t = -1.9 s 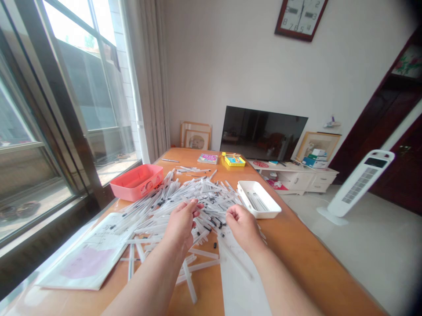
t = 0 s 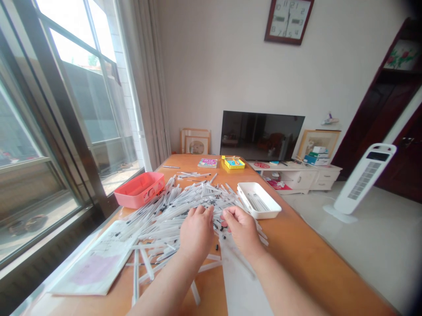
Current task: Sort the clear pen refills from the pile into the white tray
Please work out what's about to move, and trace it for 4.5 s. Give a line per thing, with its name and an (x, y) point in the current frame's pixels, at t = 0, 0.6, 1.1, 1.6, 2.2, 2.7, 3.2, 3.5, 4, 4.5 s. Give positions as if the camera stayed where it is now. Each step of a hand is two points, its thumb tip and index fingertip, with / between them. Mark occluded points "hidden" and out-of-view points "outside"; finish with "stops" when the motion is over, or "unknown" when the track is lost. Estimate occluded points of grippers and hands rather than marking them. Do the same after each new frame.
left hand: (211, 217)/(214, 208) (208, 215)/(211, 207) (209, 215)/(211, 208) (210, 215)/(212, 210) (211, 216)/(213, 210) (213, 217)/(216, 211) (213, 218)/(217, 214) (212, 219)/(218, 215) stops
right hand: (225, 211)/(222, 215) (232, 215)/(225, 209) (229, 231)/(222, 231) (232, 231)/(227, 234) (231, 228)/(229, 228) (229, 217)/(226, 215) (229, 218)/(226, 216) (228, 219)/(225, 216) (228, 220)/(227, 214) (227, 216)/(229, 220)

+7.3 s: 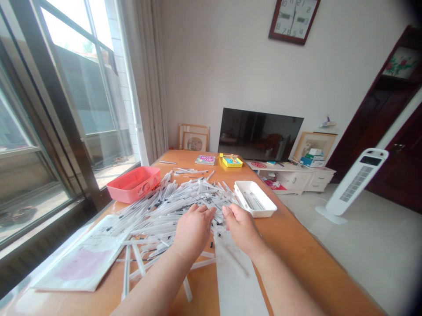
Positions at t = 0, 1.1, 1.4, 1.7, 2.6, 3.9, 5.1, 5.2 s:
clear pen barrel: (218, 211) (217, 210) (199, 197) (195, 204) (190, 205) (207, 214) (242, 186) (251, 188)
left hand: (212, 217)/(217, 212) (210, 213)/(210, 216) (206, 201)/(203, 204) (201, 197)/(198, 202) (191, 195)/(186, 199) (201, 199)/(195, 206) (204, 199)/(199, 200) (204, 199)/(198, 200)
right hand: (225, 208)/(230, 222) (231, 203)/(228, 216) (224, 219)/(224, 223) (222, 223)/(222, 221) (217, 219)/(218, 223) (217, 214)/(218, 217) (249, 198)/(247, 201) (255, 197)/(254, 200)

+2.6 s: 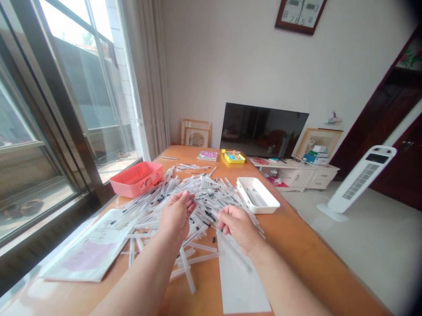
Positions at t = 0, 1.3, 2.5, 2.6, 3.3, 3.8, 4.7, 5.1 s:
clear pen barrel: (192, 200) (210, 209) (245, 182) (253, 184) (257, 195) hidden hidden hidden
left hand: (193, 190)/(188, 195) (203, 195)/(197, 201) (207, 195)/(201, 195) (206, 195)/(200, 195) (204, 194)/(199, 195) (202, 193)/(198, 194) (194, 190)/(191, 192) (197, 192)/(194, 193)
right hand: (219, 214)/(220, 219) (219, 209)/(220, 213) (252, 195)/(250, 197) (258, 194)/(256, 196) (263, 200)/(264, 200) (254, 192)/(252, 195) (222, 214)/(220, 211) (219, 213)/(218, 214)

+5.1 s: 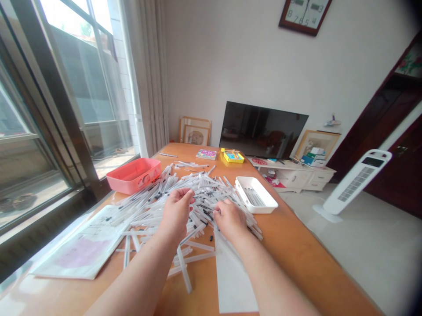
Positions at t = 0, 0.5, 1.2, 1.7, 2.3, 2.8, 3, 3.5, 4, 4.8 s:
thin black-ink pen refill: hidden (213, 209) (219, 211) (237, 196) (238, 194) (251, 194) (250, 195) (235, 203) (222, 209) hidden
clear pen barrel: hidden hidden hidden hidden hidden (213, 209) (213, 213) (206, 221) (206, 221) (203, 218)
left hand: (196, 190)/(193, 192) (204, 197)/(201, 202) (221, 212)/(222, 213) (190, 206)/(193, 205) (193, 202)/(198, 200) (218, 210)/(220, 211) (220, 212)/(222, 214) (216, 219)/(220, 220) (219, 218)/(220, 221) (211, 214)/(215, 214)
right hand: (217, 212)/(217, 213) (228, 213)/(228, 216) (227, 198)/(222, 203) (238, 194)/(233, 199) (241, 193)/(235, 198) (263, 187)/(254, 189) (260, 188)/(252, 191) (247, 191)/(242, 194) (229, 198)/(224, 194) (224, 219)/(219, 219)

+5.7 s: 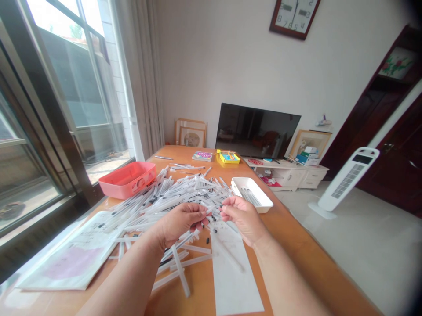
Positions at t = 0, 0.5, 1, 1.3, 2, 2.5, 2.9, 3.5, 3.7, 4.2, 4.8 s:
clear pen barrel: (201, 218) (205, 217) (205, 217) (206, 218) (211, 221) (212, 219) (211, 219) (213, 218) (213, 215) (215, 215) (217, 213)
right hand: (224, 208)/(224, 206) (222, 207)/(221, 206) (222, 209)/(221, 207) (221, 210)/(220, 209) (220, 207)/(226, 220) (220, 206)/(225, 219) (221, 207)/(222, 217) (223, 203)/(227, 216) (223, 202)/(227, 216) (224, 200)/(228, 214) (230, 197)/(223, 207)

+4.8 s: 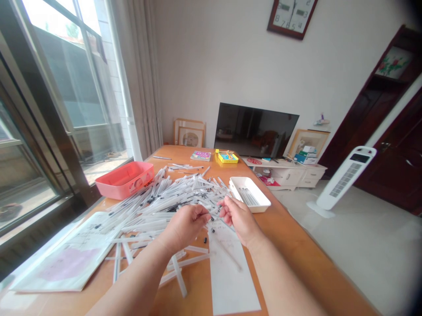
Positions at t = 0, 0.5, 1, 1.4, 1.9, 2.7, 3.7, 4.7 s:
clear pen barrel: (214, 213) (213, 211) (189, 204) (191, 206) (190, 206) (191, 204) (200, 207) (203, 206)
left hand: (211, 216)/(208, 223) (211, 214)/(207, 221) (192, 195)/(190, 203) (193, 196)/(189, 204) (192, 195)/(189, 203) (191, 196)/(188, 203) (195, 195)/(186, 203) (197, 195)/(190, 202)
right hand: (227, 197)/(220, 207) (222, 198)/(218, 207) (220, 220)/(214, 218) (219, 220)/(217, 219) (222, 220)/(222, 223) (211, 216)/(211, 218) (211, 211)/(209, 213) (213, 210)/(211, 213)

